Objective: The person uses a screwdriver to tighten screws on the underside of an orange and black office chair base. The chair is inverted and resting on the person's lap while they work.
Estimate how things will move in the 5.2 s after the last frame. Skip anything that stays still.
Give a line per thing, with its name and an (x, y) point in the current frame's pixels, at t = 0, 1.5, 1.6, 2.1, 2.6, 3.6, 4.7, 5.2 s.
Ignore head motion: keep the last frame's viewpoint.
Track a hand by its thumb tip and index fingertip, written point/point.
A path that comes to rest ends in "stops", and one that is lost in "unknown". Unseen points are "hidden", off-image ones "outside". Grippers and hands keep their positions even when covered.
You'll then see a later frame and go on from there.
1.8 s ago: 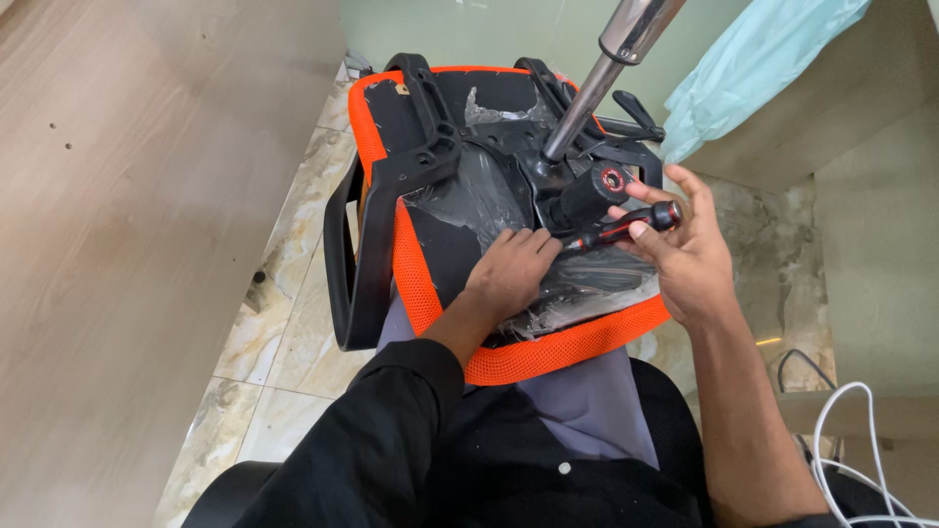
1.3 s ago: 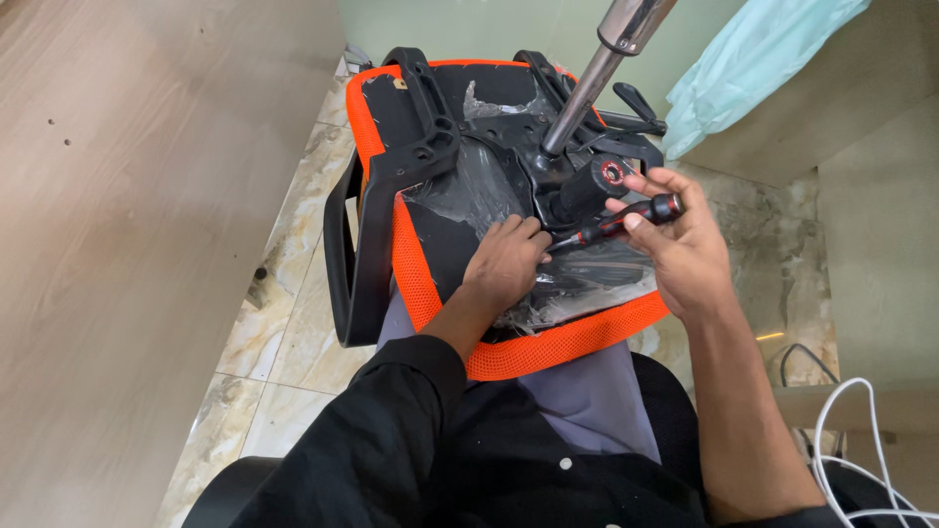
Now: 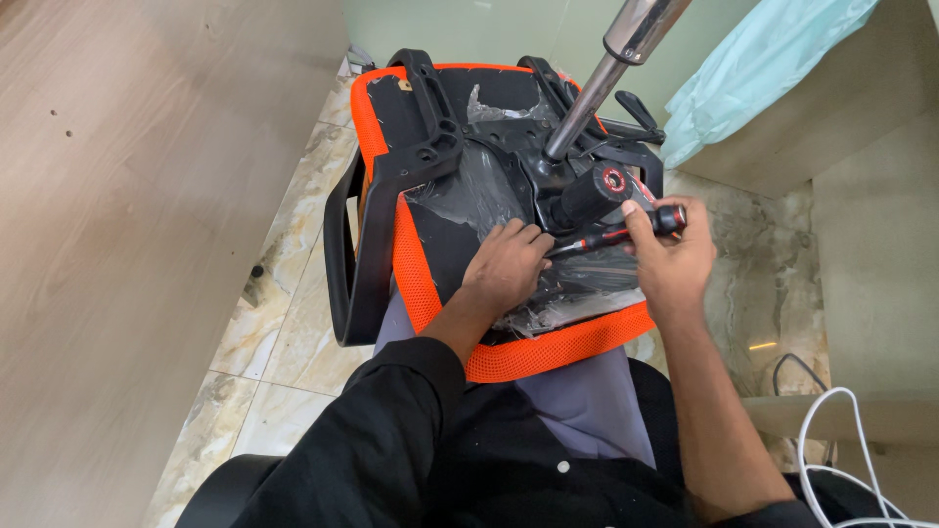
left hand: (546, 265)/(549, 247) (518, 225)/(521, 219) (531, 224)/(527, 219) (543, 263)/(545, 253) (537, 266)/(549, 252) (536, 268)/(546, 252) (540, 266)/(546, 249) (531, 272)/(548, 253)
right hand: (630, 213)/(655, 206) (628, 213)/(649, 204) (621, 219)/(649, 197) (612, 219)/(648, 201) (619, 208)/(637, 216) (611, 234)/(631, 211) (599, 231)/(615, 218) (605, 240)/(618, 216)

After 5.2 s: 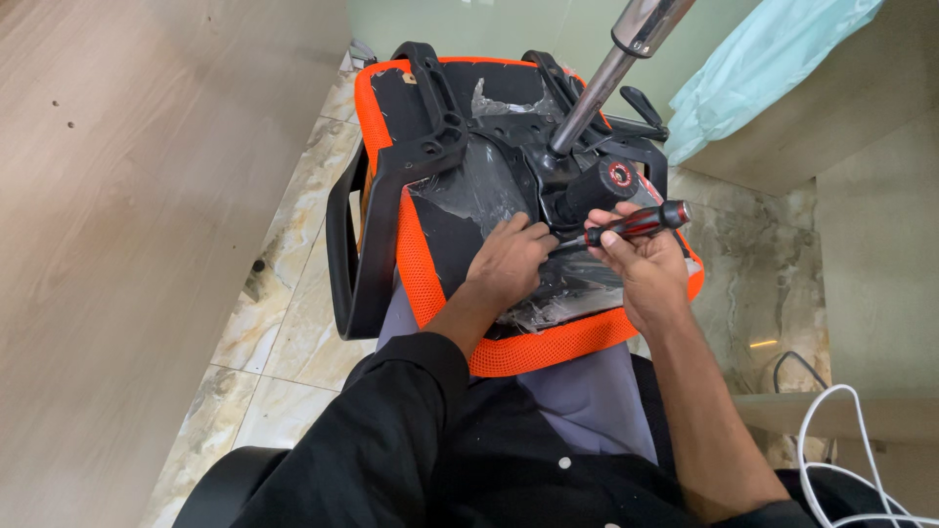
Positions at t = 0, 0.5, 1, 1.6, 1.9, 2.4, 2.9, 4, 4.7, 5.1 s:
black and red screwdriver: (619, 229) (617, 227) (617, 228) (616, 223) (618, 226) (619, 233) (619, 231) (620, 230) (595, 217) (537, 217)
left hand: (534, 268)/(551, 248) (533, 267)/(551, 249) (530, 271)/(550, 247) (538, 262)/(549, 247) (543, 260)/(551, 245) (537, 268)/(549, 250) (538, 267)/(549, 249) (544, 259)/(549, 246) (548, 253)/(546, 243) (527, 250)/(532, 223)
right hand: (608, 235)/(622, 212) (612, 238)/(623, 205) (603, 228)/(619, 213) (610, 229)/(627, 204) (596, 223)/(611, 208) (597, 223)/(610, 223) (595, 226)/(606, 226) (593, 222)/(608, 222) (562, 233)/(581, 206) (518, 237)/(531, 216)

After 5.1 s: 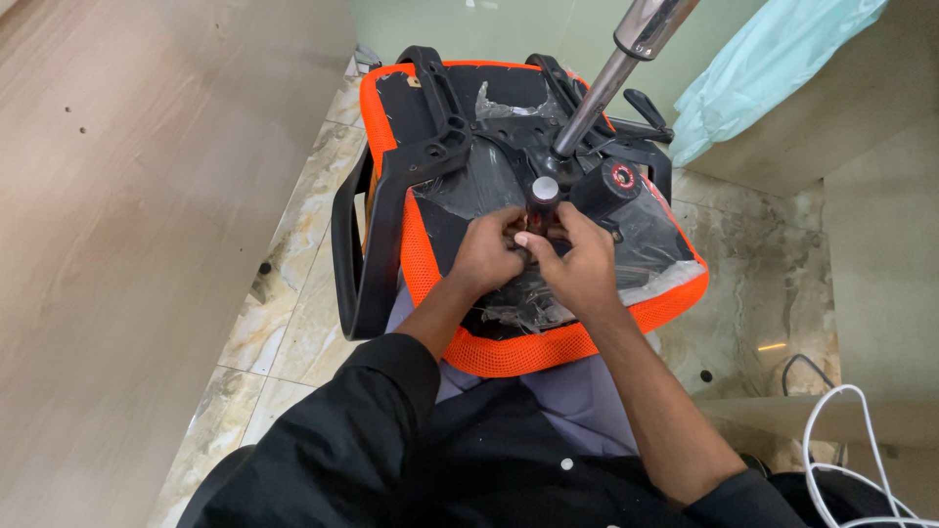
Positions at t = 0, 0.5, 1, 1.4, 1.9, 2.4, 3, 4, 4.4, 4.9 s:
black and red screwdriver: (540, 217) (526, 206) (511, 245) (581, 230) (617, 227) (625, 247) (620, 225) (620, 228) (614, 223) (619, 231)
left hand: (530, 251)/(535, 223) (526, 247)/(530, 223) (530, 261)/(530, 247) (537, 262)/(538, 244) (548, 261)/(540, 249) (548, 261)/(551, 252) stops
right hand: (521, 237)/(534, 216) (526, 231)/(525, 213) (505, 263)/(518, 229) (544, 237)/(568, 228) (590, 212)/(596, 216) (603, 229)/(610, 232) (597, 218)/(603, 220) (598, 231)/(594, 220) (600, 236)/(604, 212) (595, 233)/(607, 222)

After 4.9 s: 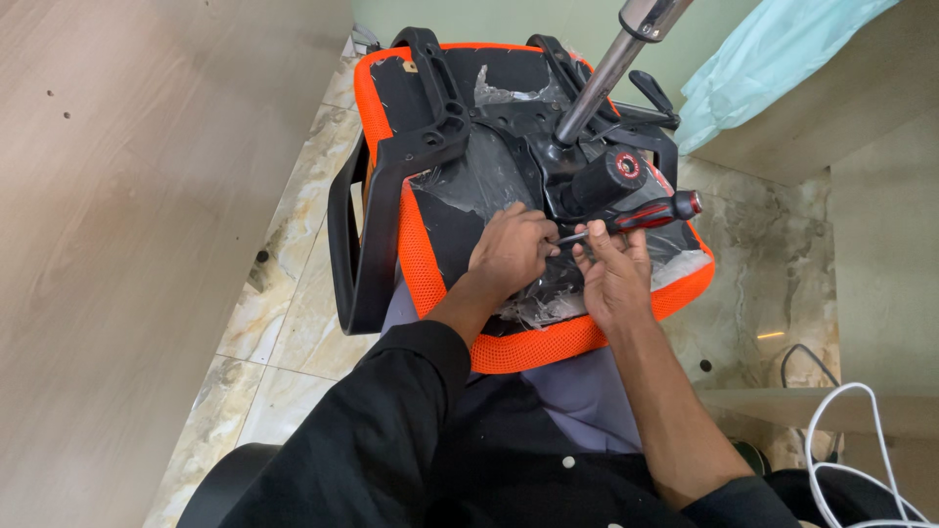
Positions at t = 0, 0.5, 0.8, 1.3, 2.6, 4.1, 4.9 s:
right hand: (598, 225)/(610, 214) (584, 220)/(601, 211) (606, 230)/(616, 203) (622, 230)/(638, 200) (623, 216)/(655, 200) (638, 229)/(661, 203) (620, 210)/(658, 197)

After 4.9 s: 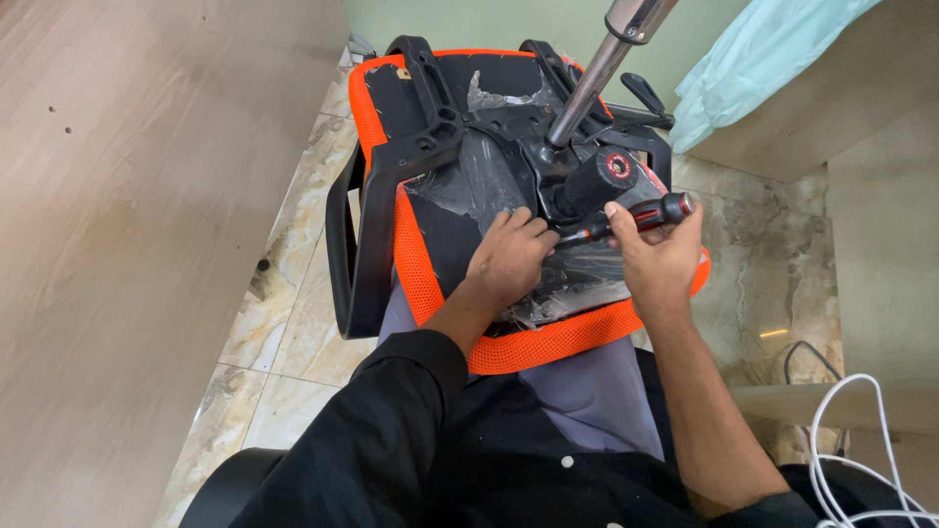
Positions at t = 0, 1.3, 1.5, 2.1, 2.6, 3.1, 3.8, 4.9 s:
right hand: (612, 211)/(649, 197) (632, 225)/(650, 201) (614, 206)/(636, 205) (625, 200)/(646, 199) (623, 201)/(637, 198) (638, 208)/(657, 192) (623, 201)/(646, 196) (627, 203)/(640, 201)

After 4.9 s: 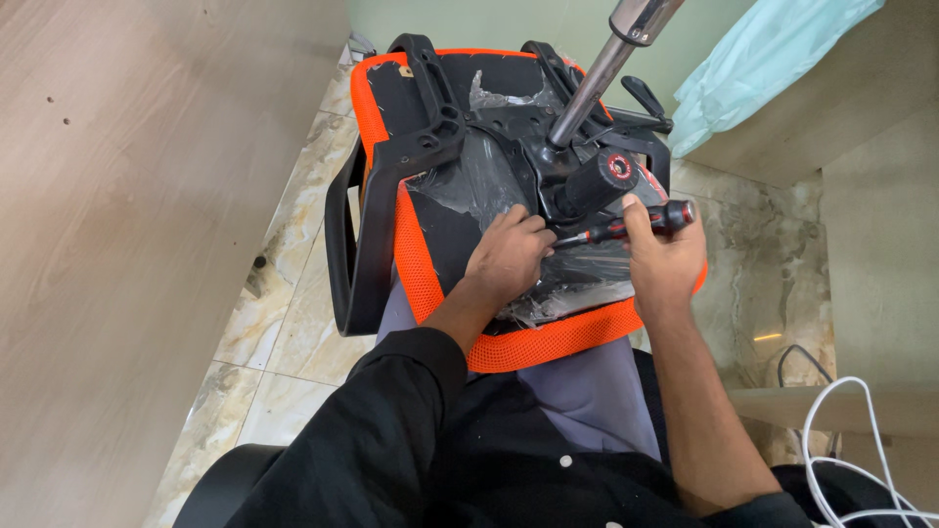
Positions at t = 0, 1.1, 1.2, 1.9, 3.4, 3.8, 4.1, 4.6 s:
right hand: (628, 203)/(640, 201) (611, 213)/(633, 195) (606, 207)/(625, 209) (601, 211)/(623, 208) (612, 220)/(635, 192) (617, 225)/(635, 192) (609, 206)/(637, 197) (607, 216)/(632, 208)

